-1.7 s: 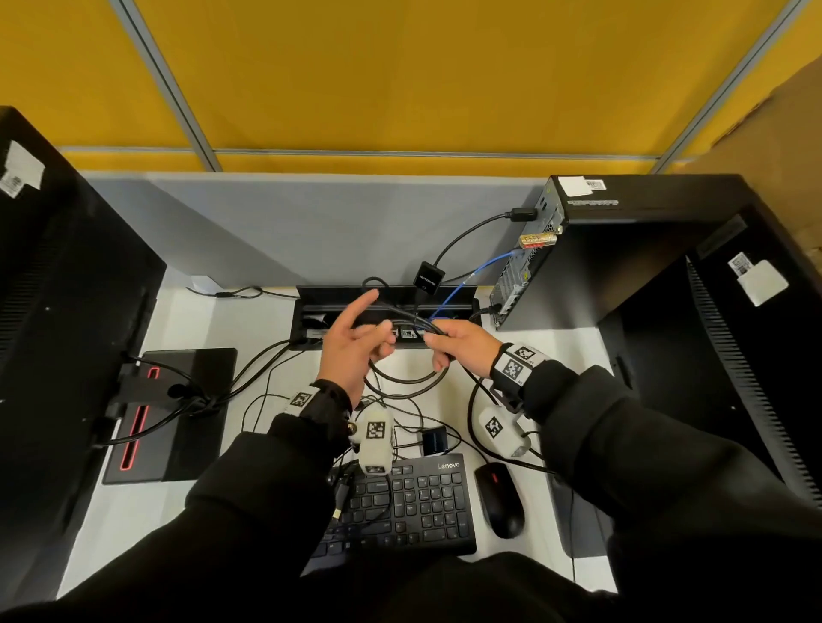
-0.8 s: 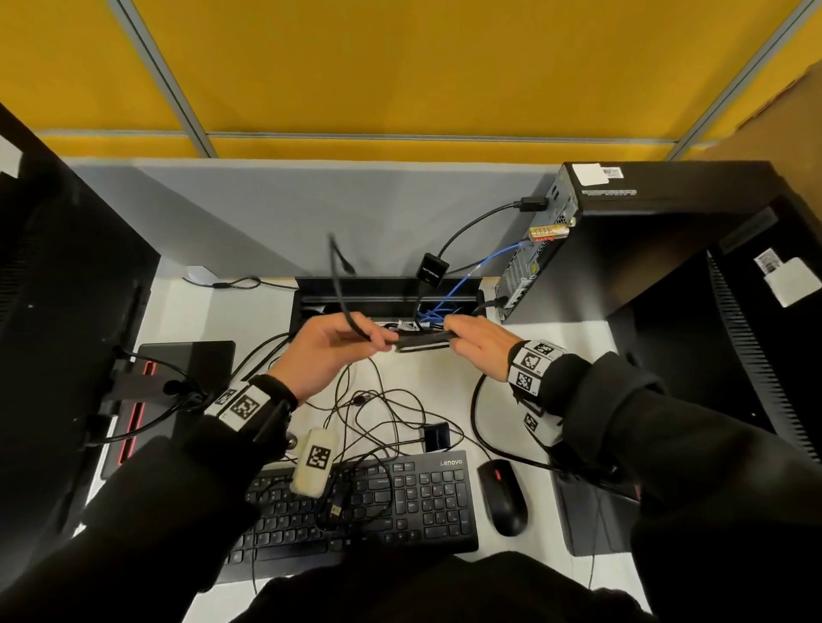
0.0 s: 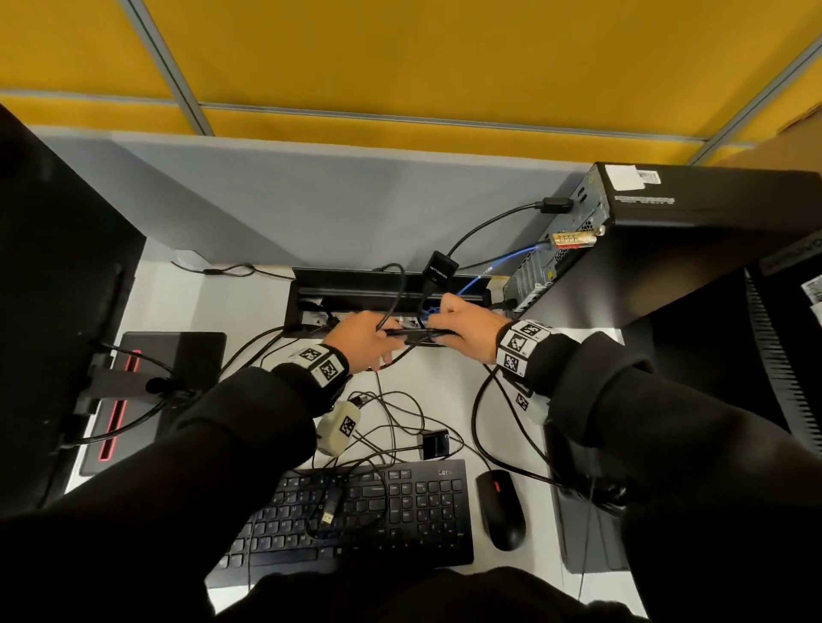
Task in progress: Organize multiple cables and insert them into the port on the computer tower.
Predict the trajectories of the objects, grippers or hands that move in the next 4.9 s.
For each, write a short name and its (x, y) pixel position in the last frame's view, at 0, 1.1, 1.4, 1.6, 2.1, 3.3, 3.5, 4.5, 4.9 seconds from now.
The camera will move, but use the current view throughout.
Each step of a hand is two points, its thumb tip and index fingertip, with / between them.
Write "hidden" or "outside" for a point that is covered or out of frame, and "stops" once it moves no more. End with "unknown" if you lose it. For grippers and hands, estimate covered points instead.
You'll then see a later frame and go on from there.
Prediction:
thick black video cable: (411, 334) (405, 319) (384, 332) (383, 341) (379, 317) (360, 302) (355, 302) (382, 316) (408, 296)
left hand: (404, 340)/(408, 338) (388, 318)/(384, 314) (359, 285)/(359, 308) (363, 296)/(359, 333) (361, 299)/(369, 301) (363, 303)/(367, 318) (360, 309)/(364, 326) (391, 334)/(402, 328) (401, 316)/(406, 319)
right hand: (436, 336)/(429, 332) (427, 327)/(435, 331) (433, 331)/(433, 332) (434, 328)/(431, 325) (421, 326)/(415, 319) (407, 327)/(419, 330) (402, 333)/(421, 336) (392, 349)/(409, 328) (411, 293)/(398, 287)

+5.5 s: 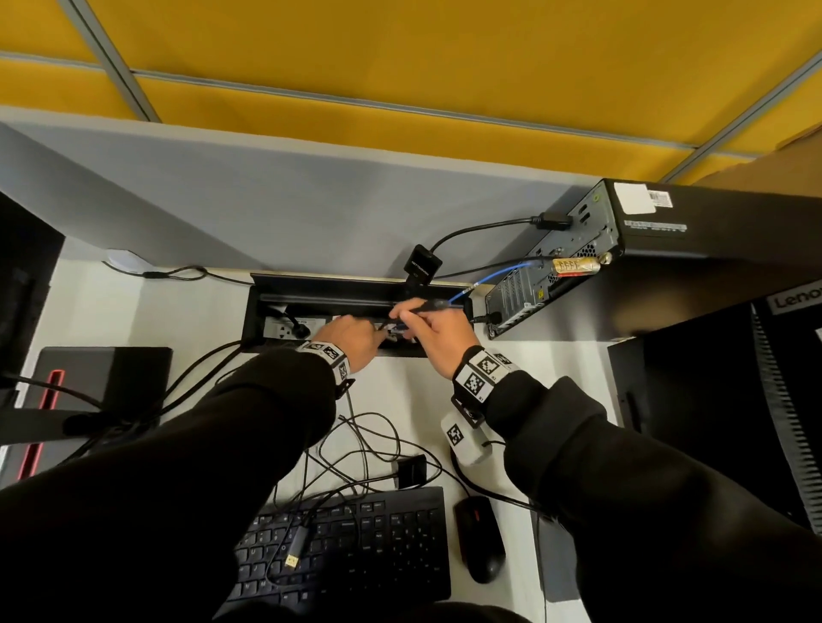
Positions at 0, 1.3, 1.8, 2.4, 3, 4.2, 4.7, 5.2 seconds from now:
thick black video cable: (401, 320) (424, 321) (390, 321) (383, 325) (368, 337) (363, 353) (361, 352) (362, 338)
black display adapter with short lead: (410, 470) (413, 466) (346, 274) (318, 321) (325, 329) (323, 357) (322, 349) (320, 332)
left hand: (385, 332)/(376, 341) (412, 479)/(403, 457) (348, 287)/(359, 276) (330, 338)/(337, 307) (332, 352)/(334, 310) (335, 339)/(327, 363) (324, 379)/(335, 338) (325, 362)/(329, 316)
right hand: (404, 311)/(391, 318) (418, 326)/(412, 323) (392, 332)/(383, 329) (382, 335)/(372, 321) (364, 338)/(356, 332) (364, 358)/(358, 344) (360, 358)/(354, 346) (361, 342)/(356, 341)

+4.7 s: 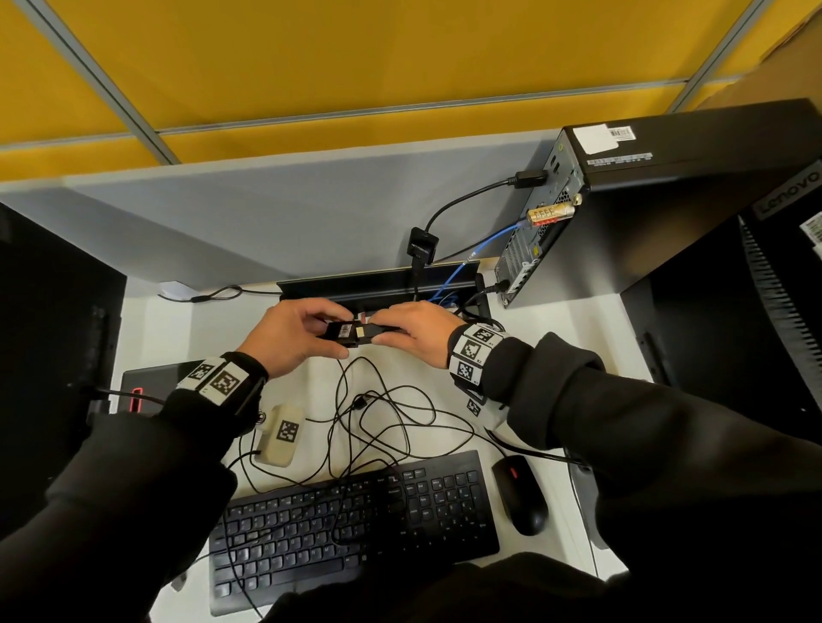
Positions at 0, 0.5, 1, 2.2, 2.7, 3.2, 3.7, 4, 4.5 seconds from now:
thick black video cable: (378, 331) (376, 318) (375, 324) (369, 318) (371, 324) (387, 339) (396, 355) stops
black display adapter with short lead: (342, 333) (338, 318) (337, 324) (332, 323) (331, 326) (332, 310) (342, 298) (348, 306) (350, 310)
left hand: (347, 358)/(352, 321) (347, 344)/(343, 303) (343, 348)/(346, 305) (340, 353)/(338, 310) (345, 351)/(342, 310) (342, 335)/(340, 296) (344, 313)/(351, 281) (341, 318)/(355, 290) (342, 322)/(355, 290)
right hand: (377, 336)/(371, 328) (375, 322)/(372, 323) (375, 329)/(373, 324) (369, 322)/(362, 315) (371, 329)/(368, 323) (382, 306)/(369, 311) (379, 301)/(384, 329) stops

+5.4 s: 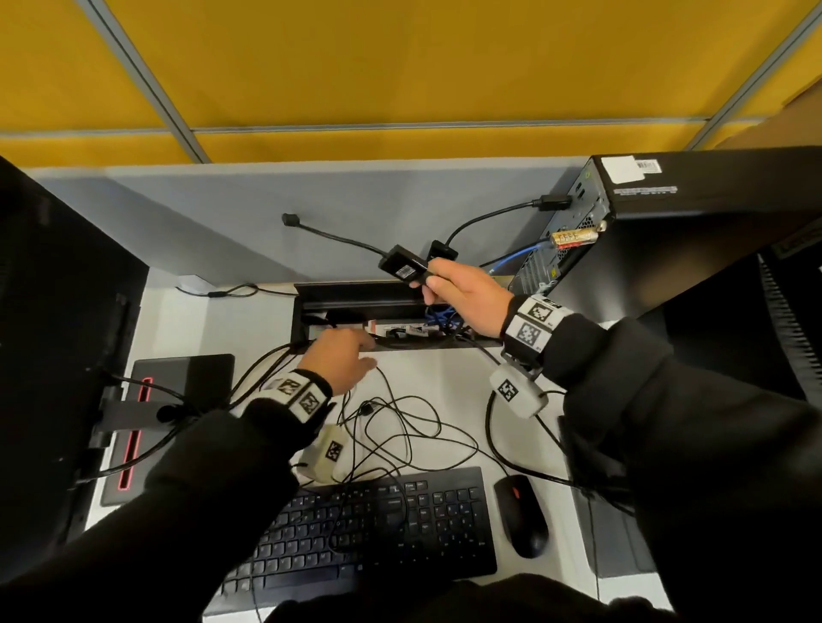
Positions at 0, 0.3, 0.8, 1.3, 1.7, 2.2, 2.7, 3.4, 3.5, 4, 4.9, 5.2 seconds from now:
thick black video cable: (430, 308) (442, 322) (461, 325) (453, 354) (441, 370) (452, 313) (451, 321) (467, 322) (464, 317) (466, 321) hidden hidden
black display adapter with short lead: (403, 265) (435, 256) (473, 265) (476, 279) (443, 273) (473, 264) (449, 287) (472, 285) (468, 283) (462, 292) (520, 212) (520, 218)
left hand: (375, 361)/(372, 345) (381, 334)/(359, 336) (376, 331)/(372, 326) (380, 344)/(373, 352) (389, 343)/(394, 327) (406, 319)/(399, 328) (415, 327)/(419, 332) (430, 339)/(410, 347) (426, 339)/(410, 343) (495, 206)/(497, 188) (541, 195)/(547, 190) (539, 201)/(541, 199)
right hand: (430, 281)/(425, 296) (455, 276)/(442, 268) (474, 283)/(463, 272) (467, 306)/(466, 292) (450, 331)/(456, 322) (445, 274)/(452, 262) (435, 315)/(453, 318) (463, 306)/(453, 297) (461, 305)/(452, 297) (460, 312)/(449, 304) (599, 213)/(619, 166) (604, 214)/(616, 166)

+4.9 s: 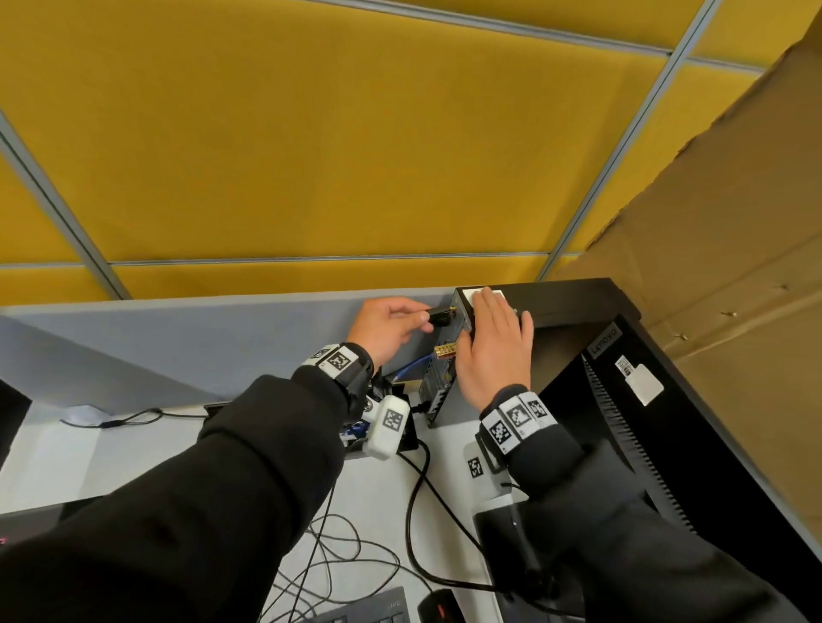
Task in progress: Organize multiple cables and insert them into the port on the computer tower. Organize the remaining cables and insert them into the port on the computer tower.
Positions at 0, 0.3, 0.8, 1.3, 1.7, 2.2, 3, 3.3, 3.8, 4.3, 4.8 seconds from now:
black display adapter with short lead: (414, 328) (415, 332) (418, 327) (382, 384) stops
black computer mouse: (441, 608) (441, 608) (441, 608) (441, 608) (441, 608) (441, 608) (441, 608) (441, 608) (441, 608) (441, 608) outside
tangled thin black cables: (331, 559) (331, 559) (331, 559) (331, 559) (331, 559) (292, 552) (276, 530) (280, 542) (272, 552) (331, 542) (329, 548)
left hand: (424, 317)/(428, 313) (423, 320)/(426, 318) (428, 316)/(430, 318) (346, 365)/(346, 361) (254, 495)/(259, 486) (271, 560)/(253, 551) (235, 485)/(242, 472) (209, 582)/(194, 546) (235, 522)/(237, 494) (43, 453)/(23, 473) outside
right hand: (466, 330)/(476, 295) (468, 331)/(473, 295) (459, 333)/(473, 294) (442, 390)/(444, 356) (403, 482)/(402, 468) (308, 574)/(327, 557) (258, 540)/(265, 501) (312, 487)/(333, 453) outside (431, 449)/(431, 489) (431, 415)/(442, 446)

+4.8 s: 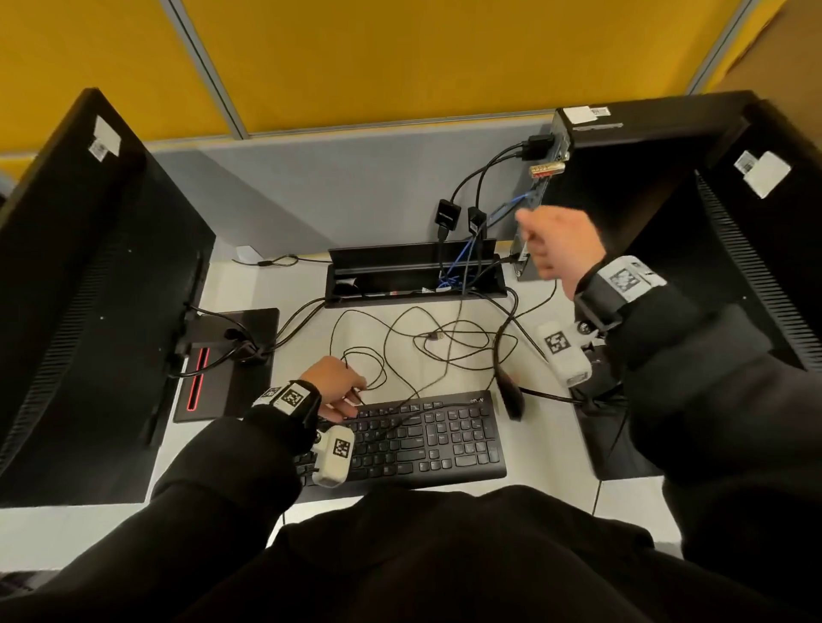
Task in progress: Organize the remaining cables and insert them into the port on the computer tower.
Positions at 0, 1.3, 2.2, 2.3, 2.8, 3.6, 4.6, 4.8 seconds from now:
black computer mouse: (510, 396) (571, 459) (571, 459) (555, 449) (474, 397) (443, 364) (526, 423) (519, 417)
tangled thin black cables: (430, 340) (433, 349) (425, 343) (424, 341) (402, 336) (438, 299) (417, 295) (426, 298)
left hand: (364, 381)/(361, 388) (398, 325)/(410, 348) (434, 359)/(421, 340) (440, 350)/(435, 347) (273, 296)/(281, 296) (436, 342)/(431, 331) (508, 415)/(529, 401) (499, 397)/(526, 374)
right hand: (523, 212)/(532, 236) (452, 375)/(455, 386) (455, 428)/(449, 423) (454, 459)/(439, 444) (487, 247)/(502, 281) (510, 94)/(494, 126) (468, 105)/(447, 150) (481, 99)/(453, 140)

